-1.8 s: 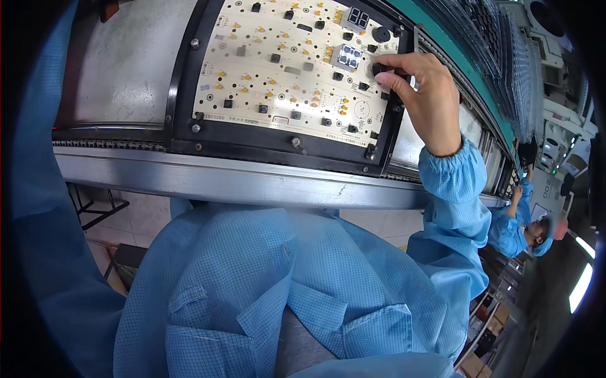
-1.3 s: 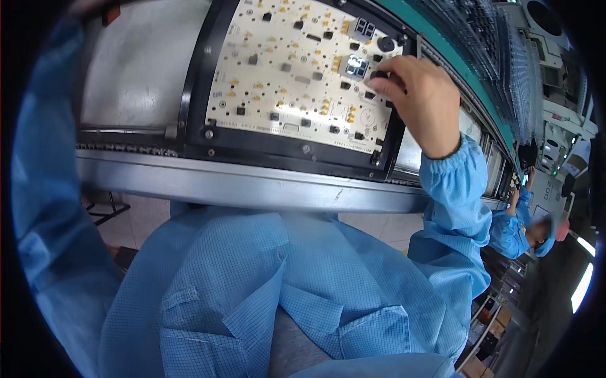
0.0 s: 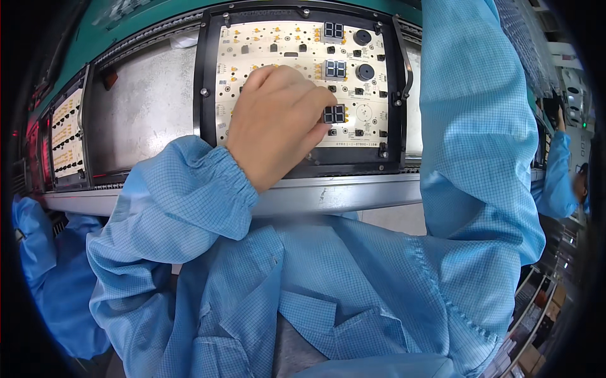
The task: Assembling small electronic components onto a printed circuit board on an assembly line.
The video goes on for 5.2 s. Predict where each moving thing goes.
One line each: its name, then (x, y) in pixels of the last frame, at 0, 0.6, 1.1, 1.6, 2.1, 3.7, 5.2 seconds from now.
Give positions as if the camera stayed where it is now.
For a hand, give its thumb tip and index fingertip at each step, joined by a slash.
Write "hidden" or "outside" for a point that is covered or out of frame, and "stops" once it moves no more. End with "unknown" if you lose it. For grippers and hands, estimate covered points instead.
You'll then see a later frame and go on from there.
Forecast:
cream circuit board in black carrier: (66, 134) (66, 134) (66, 134) (105, 90) (102, 106) (221, 95) (221, 95)
round black buzzer: hidden hidden (464, 73) (449, 101) (438, 105) (438, 119) hidden
two-digit LED display: (334, 114) (347, 134) (395, 119) (428, 109) (428, 109) (428, 109) hidden
left hand: (320, 122)/(328, 103) (325, 130)/(330, 119) (377, 91)/(376, 87) (107, 111)/(105, 96) (93, 165)/(107, 134) outside (258, 27)/(269, 10)
right hand: outside outside (474, 74)/(451, 60) (452, 111)/(448, 94) (442, 116)/(440, 99) (462, 28)/(459, 17) (322, 43)/(306, 28)

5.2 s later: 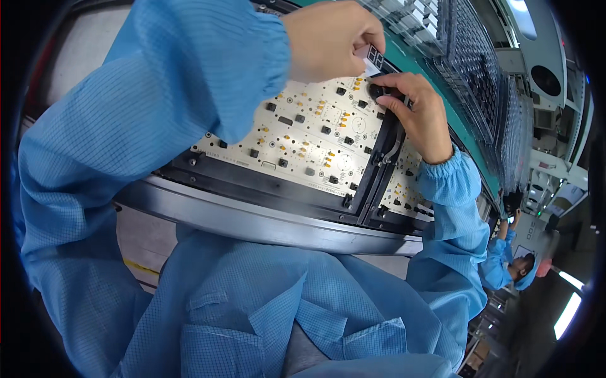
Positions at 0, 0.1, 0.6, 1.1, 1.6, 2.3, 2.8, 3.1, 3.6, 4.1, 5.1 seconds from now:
round black buzzer: (376, 91) (375, 91) (374, 90) (374, 79) stops
round black buzzer: hidden hidden hidden hidden hidden (385, 121) (367, 117) (371, 117) (362, 116) (361, 122) (361, 122)
two-digit LED display: (373, 59) (373, 65) (356, 75) (362, 67) (345, 65) (351, 62) stops
two-digit LED display: hidden hidden hidden hidden hidden hidden (371, 79) (353, 95) (346, 107) (345, 106) (343, 111)
left hand: (363, 65)/(375, 52) (360, 69)/(371, 52) (342, 76)/(355, 62) (350, 62)/(358, 51) (335, 51)/(337, 44) unknown
right hand: (384, 101)/(379, 80) (385, 101)/(379, 80) (380, 97)/(379, 77) (483, 99)/(482, 90) (462, 38)/(466, 37) (390, 138)/(392, 115) (372, 134)/(373, 111) (374, 129)/(377, 108) (365, 128)/(375, 104) (423, 109)/(430, 89) (455, 30)/(462, 28)

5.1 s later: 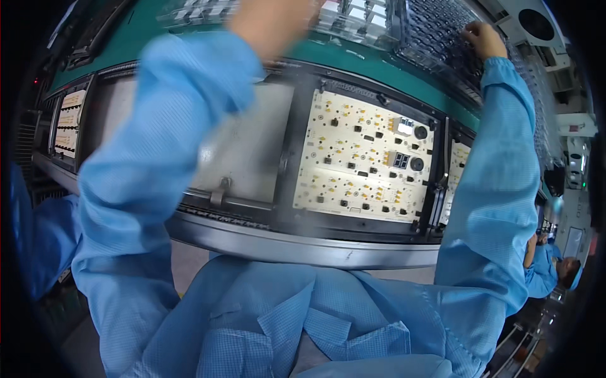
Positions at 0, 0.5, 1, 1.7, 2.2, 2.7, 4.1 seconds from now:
cream circuit board in black carrier: (365, 159) (365, 159) (365, 159) (365, 159) (365, 159) (365, 159) (491, 181)
cream circuit board in black carrier: (69, 123) (69, 123) (69, 123) (69, 123) (69, 123) (69, 123) (97, 109)
round black buzzer: hidden (417, 172) (408, 180) (409, 178) (406, 173) (432, 178) (490, 191)
two-digit LED display: hidden hidden hidden (399, 167) (390, 169) (418, 176) (418, 176)
left hand: (309, 3)/outside outside outside/(345, 0) (387, 181)/(396, 165) (379, 182)/(394, 171) (389, 157)/(405, 141) (164, 84)/(157, 64)
right hand: (462, 31)/(467, 26) (418, 181)/(416, 164) (411, 189)/(409, 175) (408, 187)/(411, 174) (399, 177)/(413, 174) (417, 181)/(424, 166) (433, 176)/(435, 174)

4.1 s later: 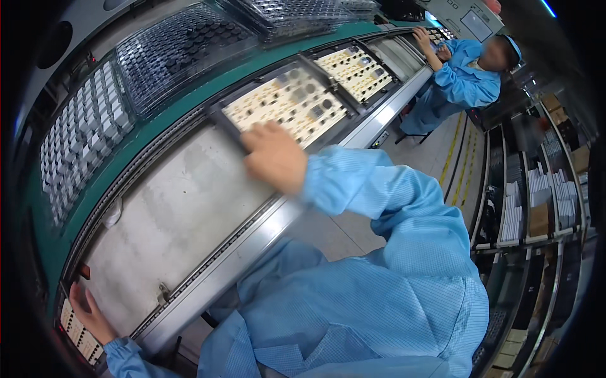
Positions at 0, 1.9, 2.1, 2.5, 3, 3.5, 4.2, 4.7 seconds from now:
cream circuit board in black carrier: (284, 109) (365, 67) stops
cream circuit board in black carrier: (80, 331) (161, 250) stops
round black buzzer: hidden hidden hidden (192, 158) (195, 167) (183, 147) (147, 177) (152, 189)
two-digit LED display: hidden hidden (78, 173) (118, 210) (131, 213) (131, 213) (134, 209) (134, 218)
left hand: (84, 291)/(73, 282) (89, 160)/(83, 146) (92, 173)/(89, 161) (135, 203)/(132, 193) (145, 209)/(141, 195) (150, 209)/(142, 195) (151, 200)/(146, 194) (101, 145)/(101, 136)
right hand: (256, 170)/(256, 166) (206, 32)/(205, 25) (206, 22)/(207, 14) (205, 141)/(201, 138) (211, 147)/(205, 152) (202, 126)/(198, 125) (171, 164)/(166, 158) (179, 176)/(164, 169)

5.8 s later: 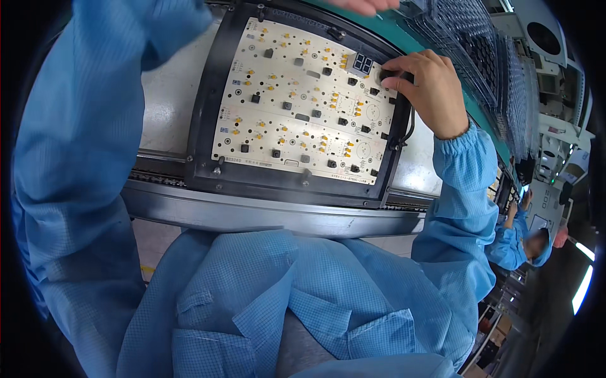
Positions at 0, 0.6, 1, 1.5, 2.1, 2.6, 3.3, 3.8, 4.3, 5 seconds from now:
round black buzzer: hidden hidden hidden hidden hidden hidden (377, 99) (384, 101) (386, 102) (402, 117)
two-digit LED display: hidden (357, 99) (355, 93) (349, 76) (378, 107) stops
two-digit LED display: hidden hidden hidden hidden hidden hidden (370, 83) (345, 165) (356, 154) (327, 138)
left hand: outside (345, 107)/(359, 89) (344, 100)/(358, 84) (339, 79)/(340, 65) outside outside (361, 88)/(360, 73) (338, 166)/(357, 141) (354, 171)/(353, 150) (343, 158)/(344, 122)
right hand: (392, 86)/(395, 71) (390, 81)/(392, 64) (386, 75)/(392, 65) (484, 53)/(481, 47) (444, 8)/(449, 8) outside (380, 107)/(378, 87) (386, 108)/(383, 86) (391, 111)/(392, 92) (425, 113)/(432, 95)

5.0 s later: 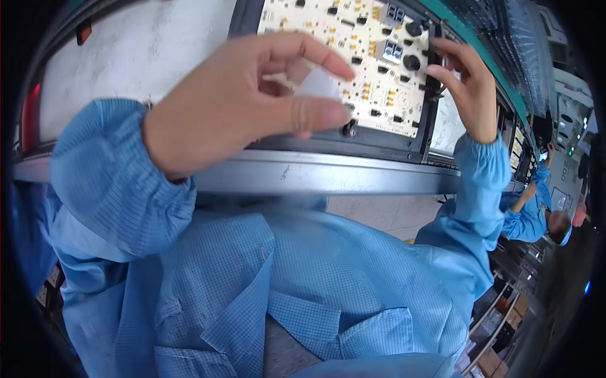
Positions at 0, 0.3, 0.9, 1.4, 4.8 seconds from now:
cream circuit board in black carrier: (341, 52) (337, 69) (352, 66) stops
round black buzzer: hidden hidden hidden (461, 86) (411, 103)
two-digit LED display: (319, 90) (285, 85) (361, 83) (350, 74) (397, 97)
left hand: (339, 106)/(339, 73) (301, 90)/(312, 62) (367, 102)/(381, 66) (361, 93)/(370, 68) unknown
right hand: (435, 68)/(439, 48) (413, 95)/(405, 101) (468, 2)/(470, 2) (473, 79)/(456, 72) (424, 110)/(428, 85)

